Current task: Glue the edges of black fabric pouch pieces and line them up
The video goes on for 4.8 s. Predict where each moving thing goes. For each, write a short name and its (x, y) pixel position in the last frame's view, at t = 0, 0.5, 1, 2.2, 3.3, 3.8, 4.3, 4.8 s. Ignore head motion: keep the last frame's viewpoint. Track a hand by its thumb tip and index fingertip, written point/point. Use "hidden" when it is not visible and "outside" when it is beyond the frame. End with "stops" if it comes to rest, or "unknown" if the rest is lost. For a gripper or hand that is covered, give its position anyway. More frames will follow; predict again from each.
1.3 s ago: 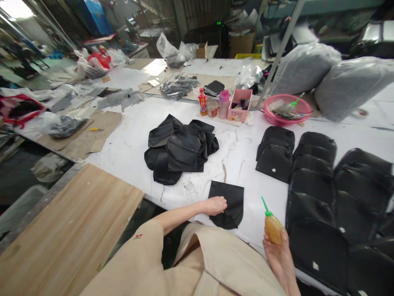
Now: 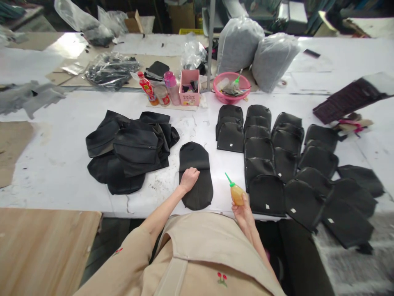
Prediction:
glue bottle with green nozzle: (237, 194) (236, 194) (246, 196) (225, 173) (223, 173) (223, 175) (224, 181) (226, 189)
left hand: (197, 175)/(198, 175) (196, 169)/(196, 170) (203, 166)/(199, 167) (209, 184)/(206, 169) stops
right hand: (242, 192)/(237, 193) (241, 192)/(238, 193) (252, 194)/(246, 194) (221, 173)/(229, 170) (220, 173)/(225, 169) (220, 175)/(225, 170) (222, 181)/(227, 176) (223, 189)/(228, 183)

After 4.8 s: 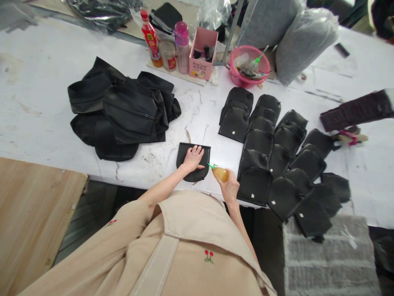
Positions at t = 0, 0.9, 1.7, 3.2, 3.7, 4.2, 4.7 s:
glue bottle with green nozzle: (220, 174) (220, 183) (218, 189) (231, 188) (227, 184) (226, 186) (225, 188)
left hand: (203, 166)/(205, 150) (202, 168)/(204, 155) (198, 177)/(201, 174) (210, 168)/(209, 166) (210, 167)/(210, 165) (210, 167)/(210, 165) (212, 164)/(211, 162)
right hand: (218, 173)/(224, 169) (218, 183)/(224, 179) (215, 190)/(222, 184) (227, 191)/(236, 186) (223, 186)/(231, 182) stops

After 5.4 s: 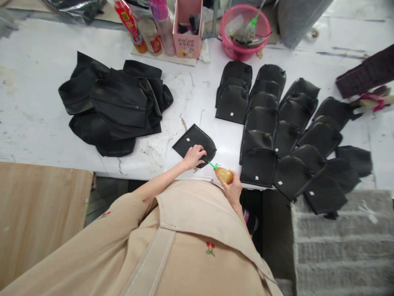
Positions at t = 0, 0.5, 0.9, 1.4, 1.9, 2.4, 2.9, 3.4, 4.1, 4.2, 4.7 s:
glue bottle with green nozzle: (223, 175) (219, 177) (219, 175) (225, 177) (229, 176) (226, 173) (226, 173) (223, 174) (218, 174) (218, 174) (213, 175)
left hand: (204, 162)/(205, 156) (204, 160)/(205, 155) (204, 160)/(205, 155) (208, 157)/(207, 152) (209, 157)/(209, 148) (209, 156)/(209, 148) (209, 155)/(209, 147) (211, 154)/(210, 146) (212, 153)/(210, 144) (211, 153)/(210, 144) (202, 155)/(202, 146)
right hand: (220, 176)/(228, 171) (215, 179)/(223, 172) (215, 177)/(223, 171) (221, 179)/(229, 173) (225, 177)/(234, 173) (222, 175)/(231, 170) (222, 175)/(231, 170) (220, 174)/(229, 170) (215, 175)/(223, 169) (214, 175)/(222, 169) (209, 176)/(218, 170)

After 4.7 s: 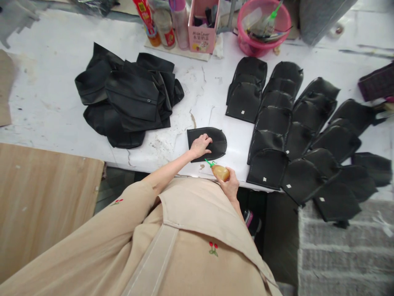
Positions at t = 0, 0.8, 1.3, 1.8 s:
glue bottle with green nozzle: (220, 173) (209, 170) (219, 173) (241, 171)
left hand: (210, 152)/(210, 144) (210, 152)/(211, 143) (208, 147)/(209, 143) (192, 144)/(189, 146)
right hand: (217, 174)/(225, 168) (205, 174)/(213, 166) (223, 173)/(221, 170) (246, 172)/(243, 170)

